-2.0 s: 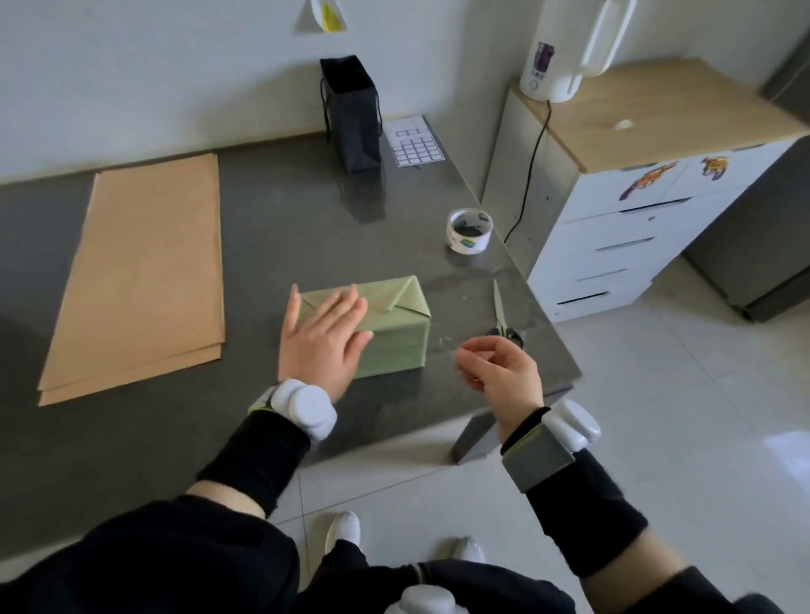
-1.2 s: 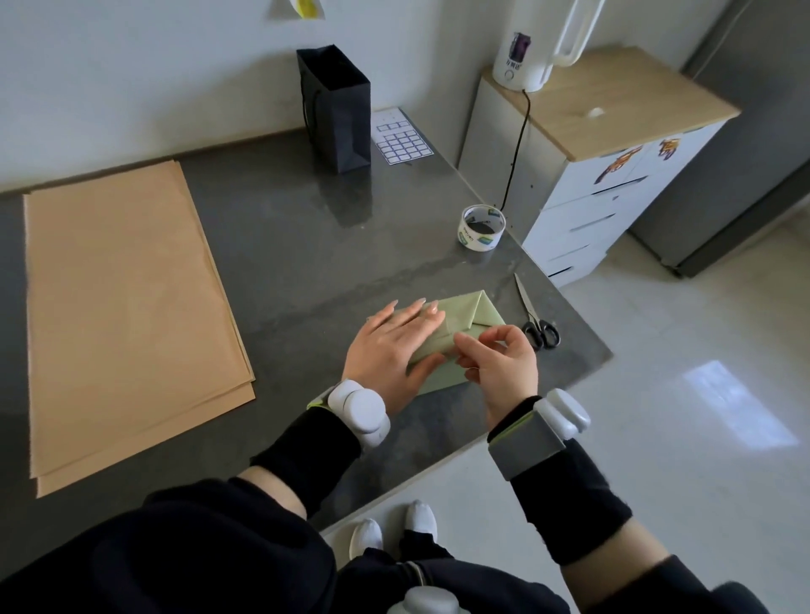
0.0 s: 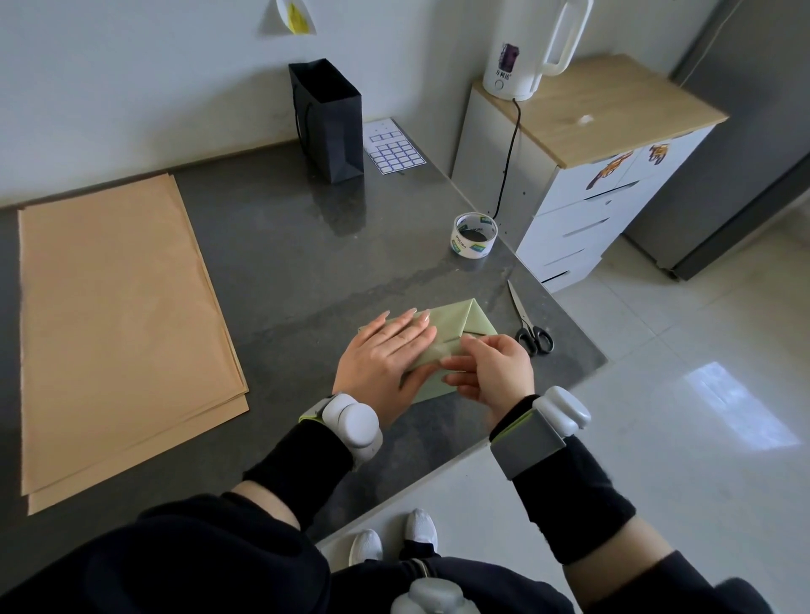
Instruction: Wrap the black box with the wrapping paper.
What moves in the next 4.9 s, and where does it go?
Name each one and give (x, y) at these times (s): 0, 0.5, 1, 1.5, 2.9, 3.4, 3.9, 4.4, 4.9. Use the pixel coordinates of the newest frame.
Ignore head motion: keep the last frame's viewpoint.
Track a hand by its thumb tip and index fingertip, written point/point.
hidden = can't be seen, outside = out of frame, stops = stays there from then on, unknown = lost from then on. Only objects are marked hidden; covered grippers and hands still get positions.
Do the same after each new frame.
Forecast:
box wrapped in green paper: (438, 347) (438, 347) (438, 347) (438, 347) (400, 386) (408, 394) (401, 394) (382, 376) (385, 360)
piece of clear tape: (456, 337) (447, 340) (441, 347) hidden hidden hidden hidden hidden hidden
left hand: (437, 349)/(429, 325) (432, 349)/(429, 324) (436, 349)/(435, 326) (456, 373)/(439, 298) (343, 352)/(363, 383) (379, 325)/(371, 339) (339, 351)/(319, 350) (352, 370)/(308, 355) (351, 349)/(313, 329)
right hand: (462, 335)/(471, 343) (443, 338)/(462, 345) (441, 350)/(474, 359) (491, 347)/(511, 369) (460, 348)/(436, 371) (443, 390)/(446, 423) (449, 388)/(474, 387) (433, 369)/(437, 360) (440, 352)/(435, 351)

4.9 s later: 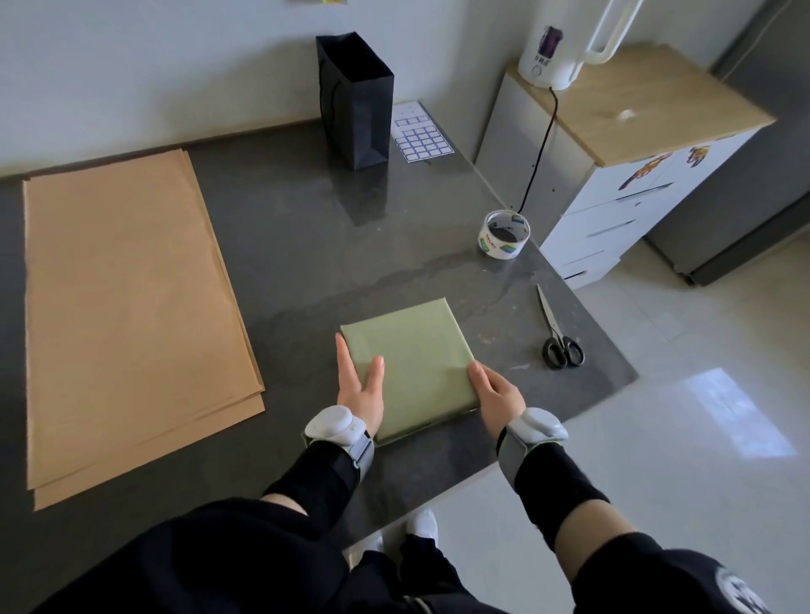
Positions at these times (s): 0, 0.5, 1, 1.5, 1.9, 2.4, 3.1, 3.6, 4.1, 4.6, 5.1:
box wrapped in green paper: (410, 367) (411, 368) (406, 369) (400, 372) (406, 340) (458, 314) (447, 280) (459, 250) (432, 288) (429, 328) (435, 326)
left hand: (376, 354)/(336, 330) (375, 355)/(337, 336) (378, 353)/(330, 330) (414, 367)/(339, 378) (425, 340)/(374, 351) (477, 323)/(427, 320) (464, 277)/(424, 277) (397, 240)/(437, 235) (417, 296)/(395, 270) (420, 356)/(396, 322) (462, 229)/(460, 219)
right hand: (471, 364)/(464, 360) (475, 365)/(465, 369) (462, 346)/(468, 366) (457, 368)/(462, 370) (461, 332)/(461, 339) (497, 307)/(504, 315) (517, 260)/(503, 264) (555, 181)/(520, 225) (507, 287)/(488, 262) (503, 346)/(479, 305) (496, 251)/(488, 239)

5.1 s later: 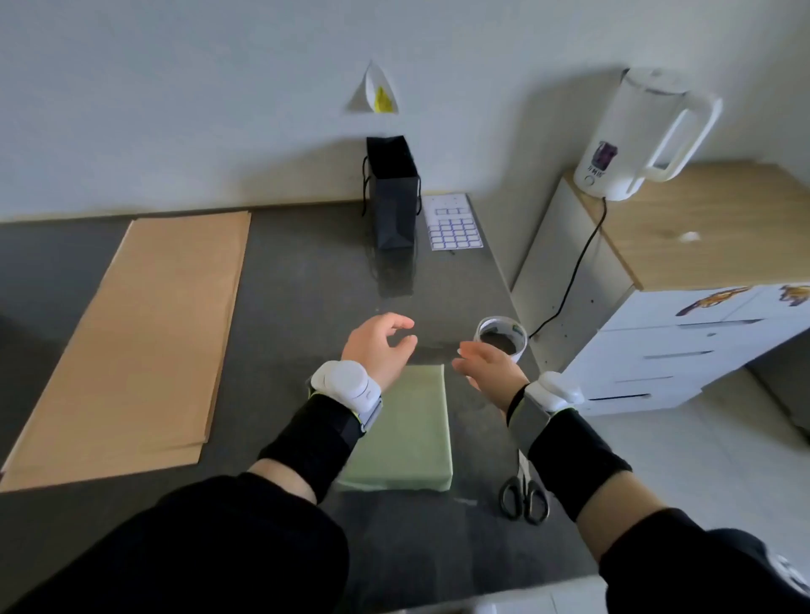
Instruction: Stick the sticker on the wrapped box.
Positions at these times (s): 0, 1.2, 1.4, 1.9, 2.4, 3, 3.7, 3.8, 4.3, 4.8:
sheet of blue-bordered stickers: (452, 222) (451, 218) (455, 220) (509, 226) (501, 301) (504, 395) (534, 409) (538, 399) (539, 382) (485, 400)
small blue-bordered sticker: hidden (442, 208) (446, 209) (497, 212) hidden hidden hidden hidden (531, 370) (524, 380)
left hand: (410, 334)/(414, 323) (442, 290)/(424, 275) (443, 289)/(424, 274) (442, 283)/(424, 263) (494, 263)/(443, 234) (512, 372)/(498, 343) (538, 371)/(536, 348) (540, 370)/(540, 347) (535, 343)/(536, 347) (454, 340)/(465, 356)
right hand: (451, 363)/(456, 347) (472, 232)/(493, 245) (474, 235)/(489, 245) (532, 258)/(535, 253) (538, 349)/(542, 340) (547, 354)/(554, 336) (532, 381)/(543, 376) (535, 385)/(547, 378) (534, 373)/(553, 373) (519, 377)/(542, 388)

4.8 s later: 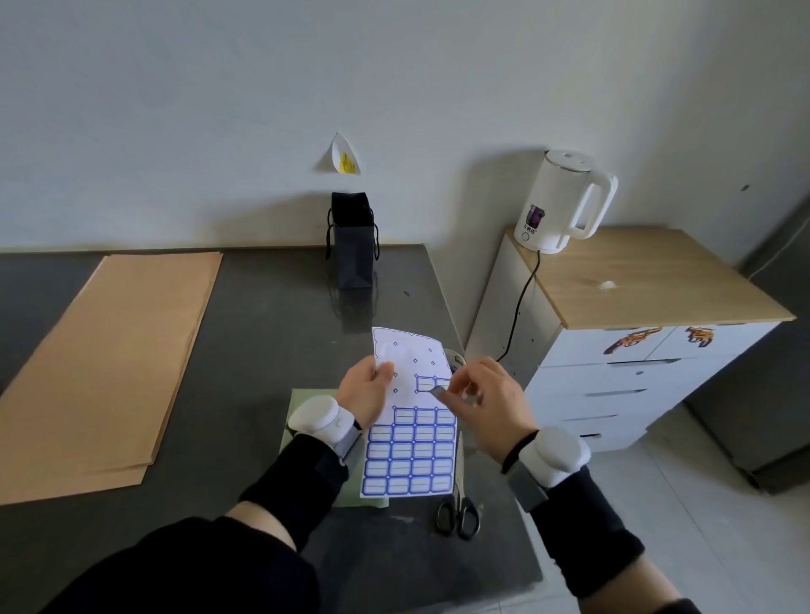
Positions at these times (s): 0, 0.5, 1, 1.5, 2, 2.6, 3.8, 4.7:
sheet of blue-bordered stickers: (411, 414) (393, 427) (375, 360) (378, 357) (389, 364) (379, 384) stops
small blue-bordered sticker: (438, 391) (463, 392) (453, 367) (442, 365) (435, 378) (396, 435) (352, 475) (319, 461)
left hand: (386, 361)/(394, 375) (378, 372)/(382, 380) (351, 325)/(355, 330) (370, 348)/(358, 340) (379, 377)/(363, 340) (353, 394)/(328, 361) (261, 530)/(223, 460) (312, 501)/(304, 449)
right hand: (434, 388)/(451, 396) (461, 391)/(467, 387) (449, 366)/(454, 367) (445, 374)/(446, 365) (443, 390)/(440, 376) (396, 438)/(399, 433) (356, 474)/(357, 471) (322, 454)/(333, 438)

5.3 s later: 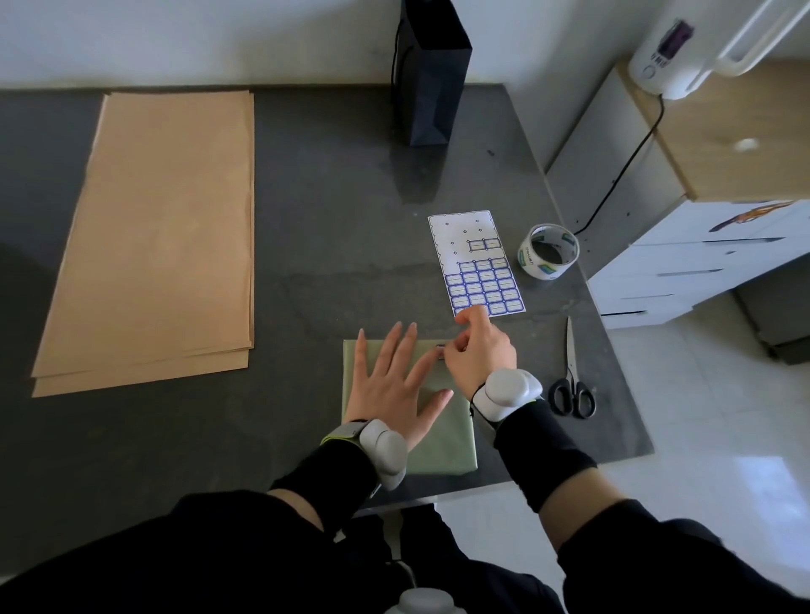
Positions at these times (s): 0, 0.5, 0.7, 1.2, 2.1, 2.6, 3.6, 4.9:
box wrapped in green paper: (409, 405) (409, 405) (409, 405) (409, 405) (409, 405) (409, 405) (409, 405) (467, 324)
small blue-bordered sticker: (447, 349) (446, 349) (445, 352) (448, 351) (451, 349) (450, 350) (445, 351) (524, 357)
left hand: (445, 388)/(436, 348) (446, 389)/(437, 353) (445, 388)/(424, 346) (442, 385)/(417, 341) (444, 388)/(435, 341) (444, 388)/(436, 345) (362, 336)/(350, 308) (438, 306)/(428, 284)
right hand: (454, 340)/(457, 319) (449, 340)/(455, 322) (444, 344)/(455, 332) (431, 342)/(450, 339) (445, 341)/(451, 328) (450, 346)/(463, 321) (474, 346)/(471, 357) (560, 328)/(546, 304)

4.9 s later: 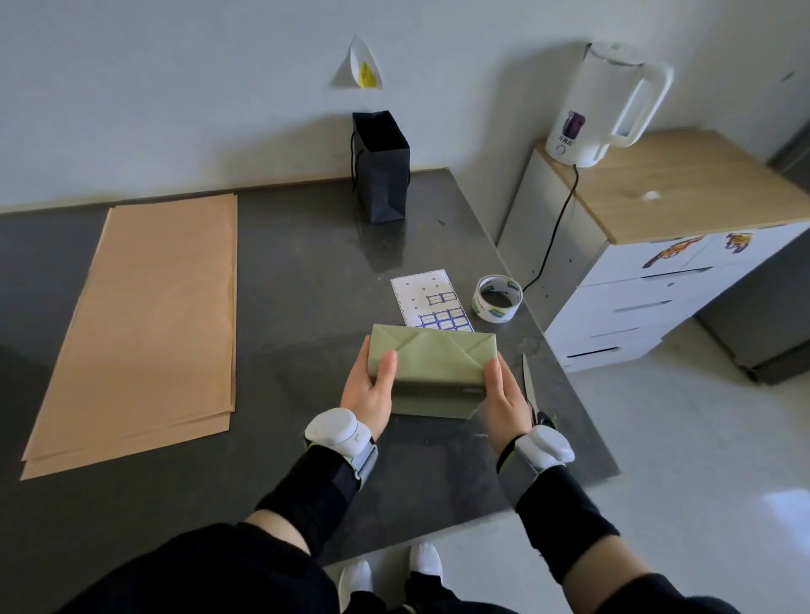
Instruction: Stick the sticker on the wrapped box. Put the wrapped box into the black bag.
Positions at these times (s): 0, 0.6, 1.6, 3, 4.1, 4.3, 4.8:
black paper gift bag: (381, 167) (381, 167) (381, 167) (322, 170) (305, 452) stops
left hand: (388, 350)/(381, 333) (366, 333)/(357, 330) (323, 215)/(331, 217) (268, 244)/(252, 239) (225, 414)/(217, 359) (231, 423)/(242, 353) (249, 412)/(255, 352)
right hand: (493, 357)/(483, 339) (529, 332)/(516, 327) (356, 194)/(368, 187) (313, 167)/(336, 175) (363, 482)/(367, 468) (375, 486)/(360, 425) (421, 416)/(405, 311)

